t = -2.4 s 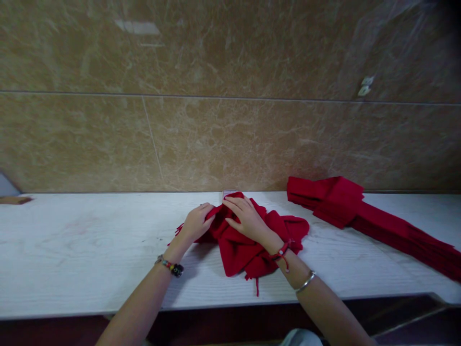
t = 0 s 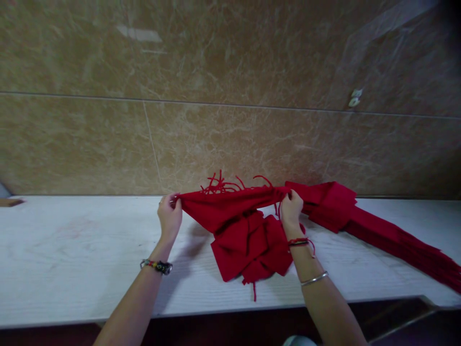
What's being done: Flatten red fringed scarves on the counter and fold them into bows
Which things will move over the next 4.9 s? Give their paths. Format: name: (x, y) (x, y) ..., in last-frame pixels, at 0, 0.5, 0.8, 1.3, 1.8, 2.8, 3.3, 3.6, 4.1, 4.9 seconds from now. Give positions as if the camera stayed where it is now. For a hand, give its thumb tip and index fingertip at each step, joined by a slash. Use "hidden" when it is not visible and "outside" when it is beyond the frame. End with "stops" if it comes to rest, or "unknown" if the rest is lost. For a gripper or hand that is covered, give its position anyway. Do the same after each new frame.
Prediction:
red fringed scarf: (243, 229) (244, 245) (242, 249) (245, 242) (245, 244) (244, 237) (242, 240) (242, 244) (244, 242) (245, 241)
left hand: (178, 199)/(179, 193) (206, 207)/(206, 213) (198, 202)/(198, 213) (209, 208)/(211, 212) (220, 218)/(222, 214) (200, 204)/(205, 203) (211, 212)/(212, 215) (219, 217)/(222, 218) (210, 212)/(214, 213) (220, 222)/(221, 225)
right hand: (285, 193)/(280, 195) (230, 216)/(228, 205) (223, 225)/(223, 226) (240, 207)/(238, 197) (236, 210)/(234, 210) (250, 202)/(247, 203) (260, 198)/(258, 196) (230, 218)/(223, 211) (246, 202)/(243, 204) (259, 196)/(256, 198)

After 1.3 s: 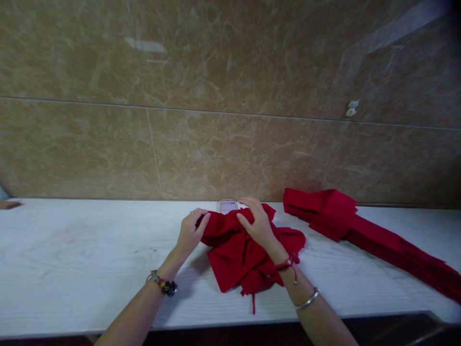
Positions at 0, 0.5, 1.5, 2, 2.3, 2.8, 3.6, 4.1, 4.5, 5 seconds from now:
red fringed scarf: (245, 250) (245, 253) (243, 245) (242, 248) (242, 253) (243, 250) (245, 249) (245, 256) (246, 251) (240, 238)
left hand: (209, 215)/(211, 219) (220, 224)/(221, 221) (199, 210)/(205, 209) (211, 218)/(211, 222) (218, 224)/(221, 225) (209, 218)/(213, 219) (219, 228)/(220, 232) (220, 223)/(223, 228) (217, 228)/(220, 226) (184, 217)/(190, 213)
right hand: (239, 214)/(237, 204) (236, 217)/(234, 217) (250, 209)/(247, 210) (260, 204)/(258, 203) (229, 225)/(223, 218) (246, 209)/(243, 210) (259, 203)/(256, 205) (225, 232)/(221, 215) (239, 214)/(237, 216) (246, 205)/(243, 208)

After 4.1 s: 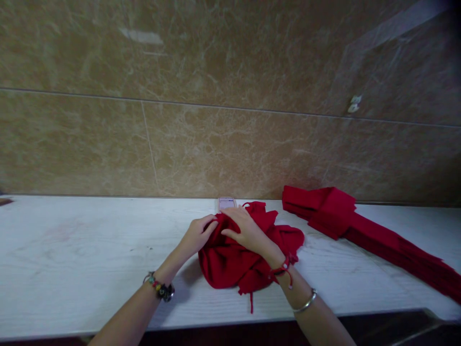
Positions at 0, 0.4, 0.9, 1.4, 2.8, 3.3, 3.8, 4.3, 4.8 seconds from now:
red fringed scarf: (243, 255) (244, 250) (238, 236) (221, 226) (209, 215) (209, 245) (212, 247) stops
left hand: (218, 221)/(221, 226) (215, 226)/(218, 224) (181, 214)/(187, 210) unknown
right hand: (223, 230)/(218, 213) (238, 212)/(235, 215) (244, 203)/(241, 206) (274, 165)/(269, 167) (288, 155)/(284, 157) (237, 210)/(234, 211) (242, 215)/(240, 215) stops

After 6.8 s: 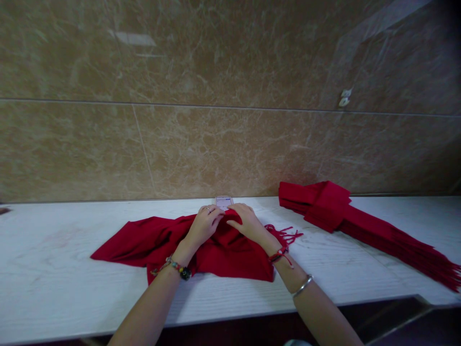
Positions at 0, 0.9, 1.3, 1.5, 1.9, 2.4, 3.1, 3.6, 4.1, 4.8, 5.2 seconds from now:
red fringed scarf: (210, 249) (210, 249) (211, 250) (212, 248) (213, 249) (216, 246) (216, 246) stops
left hand: (222, 216)/(225, 215) (218, 214)/(219, 213) (220, 215)/(222, 216) (218, 215)/(219, 215) (220, 217)/(222, 218) (216, 213)/(216, 213) (217, 214)/(219, 214) (220, 214)/(221, 217) (213, 215)/(215, 213) (214, 213)/(213, 215) (218, 214)/(223, 213)
right hand: (229, 220)/(226, 211) (238, 212)/(233, 213) (230, 220)/(227, 212) (238, 210)/(234, 212) (231, 221)/(228, 207) (248, 207)/(242, 206) (244, 205)/(240, 207) (236, 210)/(232, 212) (252, 198)/(250, 200) (235, 211)/(233, 213) (258, 195)/(254, 199)

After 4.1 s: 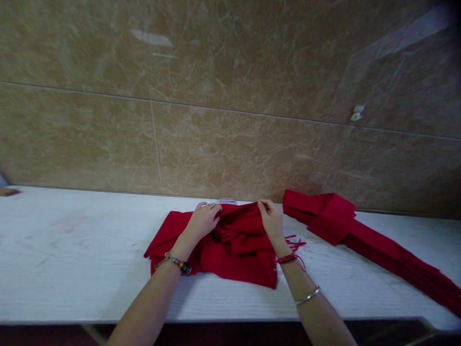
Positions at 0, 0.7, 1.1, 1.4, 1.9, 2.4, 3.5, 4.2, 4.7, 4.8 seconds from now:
left hand: (219, 215)/(221, 213) (220, 213)/(219, 215) (225, 214)/(229, 214) (215, 210)/(217, 209) (219, 208)/(218, 208) (227, 218)/(225, 219) (217, 210)/(219, 210) (211, 211)/(211, 214) (223, 211)/(227, 212) (228, 217)/(231, 218)
right hand: (260, 202)/(257, 204) (242, 213)/(239, 215) (266, 199)/(260, 203) (266, 200)/(262, 204) (269, 200)/(266, 199) (244, 217)/(236, 206) (258, 202)/(255, 207) (273, 198)/(270, 200) (242, 216)/(240, 201) (238, 221)/(231, 208)

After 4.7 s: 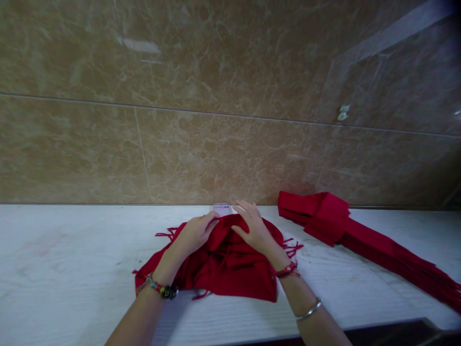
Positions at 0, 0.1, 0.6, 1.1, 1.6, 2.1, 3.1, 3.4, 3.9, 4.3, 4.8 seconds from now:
red fringed scarf: (218, 258) (218, 259) (218, 256) (219, 256) (219, 254) (218, 251) (218, 253) (220, 250) (221, 251) (223, 246) (221, 252)
left hand: (216, 220)/(220, 221) (221, 226)/(224, 226) (216, 224)/(221, 223) (209, 224)/(213, 221) (213, 227)/(219, 223) (209, 219)/(217, 219) (222, 230)/(225, 231) (206, 225)/(213, 219) (217, 221)/(222, 221) (206, 215)/(208, 217) (221, 224)/(223, 228)
right hand: (236, 224)/(233, 208) (231, 230)/(224, 216) (249, 209)/(246, 214) (247, 213)/(245, 208) (244, 216)/(241, 218) (240, 220)/(238, 208) (226, 239)/(225, 212) (242, 217)/(240, 219) (229, 234)/(224, 217) (257, 205)/(253, 213) (227, 236)/(221, 225)

